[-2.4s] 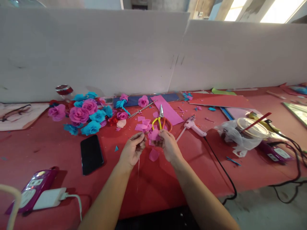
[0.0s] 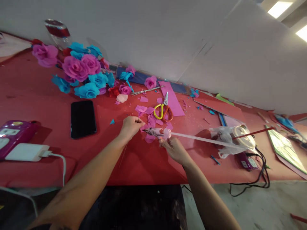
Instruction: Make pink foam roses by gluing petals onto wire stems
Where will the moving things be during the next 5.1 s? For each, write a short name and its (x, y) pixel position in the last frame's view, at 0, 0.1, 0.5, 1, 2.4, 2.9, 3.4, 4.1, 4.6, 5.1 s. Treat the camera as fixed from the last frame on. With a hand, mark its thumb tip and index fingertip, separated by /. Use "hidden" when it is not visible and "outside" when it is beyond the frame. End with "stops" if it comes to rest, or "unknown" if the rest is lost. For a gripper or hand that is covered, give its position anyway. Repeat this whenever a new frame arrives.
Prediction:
pink foam rose on wire stem: (141, 111) (141, 110) (141, 110) (142, 110) (140, 100) (148, 79) (147, 91) (155, 96) stops
pink hot glue gun: (161, 134) (160, 133) (162, 132) (168, 131) (193, 126) stops
pink foam petal: (143, 128) (143, 128) (143, 128) (144, 128) (169, 112) (175, 96) (161, 100) (162, 101) stops
left hand: (144, 124)/(144, 125) (144, 124)/(144, 125) (143, 125)/(144, 126) (144, 125)/(144, 126) (152, 113)/(152, 116) (155, 96)/(153, 95) (150, 104)/(150, 105) (156, 105)/(153, 109) (155, 107)/(150, 108) (156, 106)/(152, 106)
right hand: (159, 140)/(161, 147) (158, 139)/(162, 147) (158, 139)/(162, 147) (166, 135)/(162, 136) (175, 110)/(170, 112) (183, 97)/(177, 102) (166, 99)/(162, 100) (168, 99)/(163, 99) (167, 99)/(162, 98) (167, 101)/(162, 102)

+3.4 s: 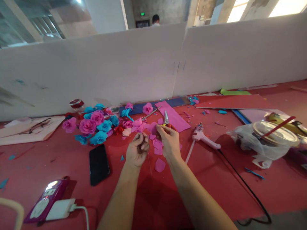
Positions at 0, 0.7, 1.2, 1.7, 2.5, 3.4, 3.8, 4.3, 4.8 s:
pink foam rose on wire stem: (138, 125) (145, 127) (146, 127) (145, 127) (144, 128) (143, 131) (141, 125) stops
left hand: (145, 134)/(144, 136) (150, 134)/(149, 138) (150, 135)/(146, 138) (150, 135)/(147, 135) (149, 136)/(147, 138) (148, 140)/(144, 141) (146, 136)/(143, 138) stops
right hand: (156, 126)/(155, 127) (157, 126)/(153, 127) (156, 126)/(152, 127) (156, 129)/(152, 131) (150, 135)/(149, 132) (149, 139)/(150, 132) (150, 137)/(147, 134) (146, 138)/(140, 132) (150, 134)/(152, 131)

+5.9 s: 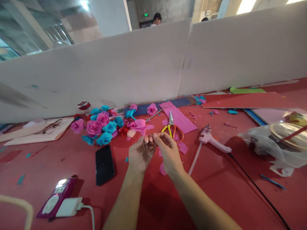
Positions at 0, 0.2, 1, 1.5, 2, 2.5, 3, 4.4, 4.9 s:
pink foam rose on wire stem: (141, 126) (140, 125) (142, 128) (143, 129) (147, 130) (149, 130) (148, 130) (136, 142) (124, 134)
left hand: (146, 137)/(146, 142) (145, 136)/(146, 137) (140, 133)/(140, 135) (142, 135)/(144, 136) (146, 135)/(147, 139) (149, 135)/(149, 139) (149, 134)/(148, 139) (145, 144)/(143, 149) (134, 142)/(132, 148)
right hand: (154, 135)/(155, 137) (151, 136)/(150, 142) (143, 146)/(142, 148) (144, 146)/(143, 150) (153, 135)/(154, 136) (154, 134)/(156, 136) (154, 134)/(154, 136) (159, 137)/(149, 141) (156, 136)/(157, 144)

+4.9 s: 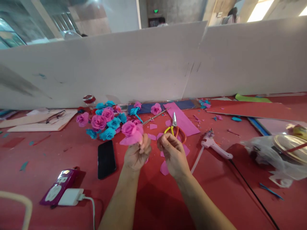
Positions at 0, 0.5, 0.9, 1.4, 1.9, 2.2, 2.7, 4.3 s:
pink foam rose on wire stem: (132, 132) (139, 131) (143, 130) (152, 133) (154, 134) (153, 133) (152, 136) (149, 131)
right hand: (163, 137)/(163, 145) (158, 138)/(159, 143) (161, 138)/(162, 143) (155, 142)/(154, 144) (157, 142)/(158, 149) (160, 141)/(160, 147) (158, 142)/(160, 146) (151, 145)/(151, 146)

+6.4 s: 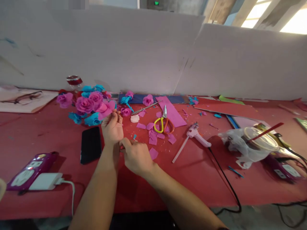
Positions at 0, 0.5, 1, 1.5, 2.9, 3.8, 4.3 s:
pink foam rose on wire stem: (106, 109) (101, 108) (122, 112) (131, 114) (110, 109) (134, 116) (127, 113)
pink foam petal: (151, 127) (149, 127) (148, 122) (141, 123) (136, 138) (145, 126) (143, 123)
left hand: (118, 112)/(115, 114) (113, 111)/(110, 114) (129, 116)/(127, 114) (137, 118)/(136, 116) (123, 114)/(119, 113) (139, 121)/(137, 121) (135, 119)/(133, 119)
right hand: (123, 150)/(120, 150) (154, 126)/(154, 125) (150, 120)/(148, 123) (144, 125)/(146, 121) (136, 139)/(134, 141) (146, 122)/(147, 133) (146, 123)/(147, 125)

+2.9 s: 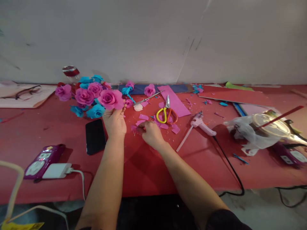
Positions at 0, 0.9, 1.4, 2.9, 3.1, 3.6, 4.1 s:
pink foam rose on wire stem: (111, 100) (137, 106) (129, 103) (128, 105) stops
pink foam petal: (140, 128) (148, 115) (146, 113) (149, 114) (148, 113) (148, 115) (145, 118)
left hand: (125, 104)/(121, 104) (142, 111)/(140, 111) (138, 109)/(135, 110) (147, 113)/(141, 116) (145, 109)/(140, 115) (147, 112)/(142, 116) (146, 115)/(142, 114)
right hand: (140, 130)/(138, 132) (149, 112)/(151, 123) (149, 113)/(150, 115) (152, 114)/(152, 114) (152, 113)/(152, 114) (151, 112)/(151, 114) (143, 120)/(147, 114)

